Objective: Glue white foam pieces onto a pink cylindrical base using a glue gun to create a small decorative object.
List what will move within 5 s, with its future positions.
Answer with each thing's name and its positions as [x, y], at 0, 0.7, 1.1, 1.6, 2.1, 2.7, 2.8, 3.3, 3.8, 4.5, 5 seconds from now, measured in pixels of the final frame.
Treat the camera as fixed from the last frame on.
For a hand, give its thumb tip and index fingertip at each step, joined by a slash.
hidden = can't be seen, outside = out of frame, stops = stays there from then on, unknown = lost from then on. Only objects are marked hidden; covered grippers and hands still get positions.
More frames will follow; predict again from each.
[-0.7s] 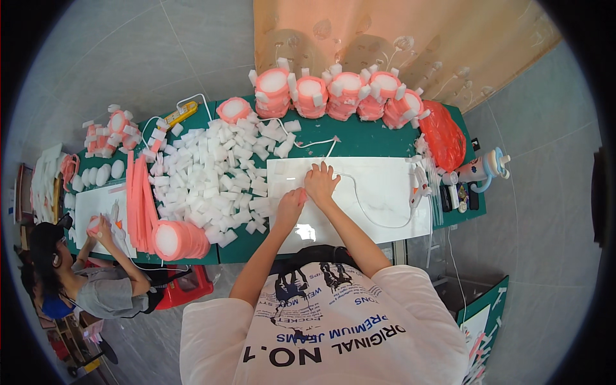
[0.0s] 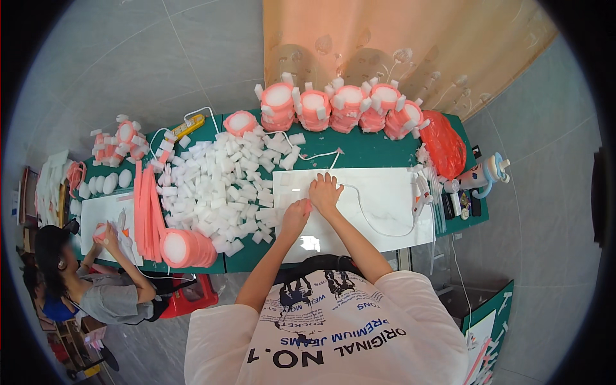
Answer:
right hand: [315, 183]/[320, 177] [313, 182]/[319, 179] [314, 182]/[317, 181] [313, 183]/[317, 182] [309, 183]/[315, 183] [308, 181]/[316, 181] [310, 180]/[317, 181] [313, 185]/[315, 186] stops

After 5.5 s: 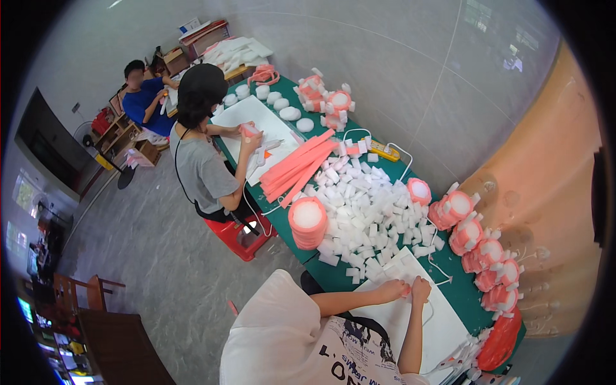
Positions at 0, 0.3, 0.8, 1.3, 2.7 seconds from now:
left hand: [401, 296]/[403, 290] [403, 298]/[404, 290] [419, 286]/[423, 279] outside [398, 289]/[409, 273]

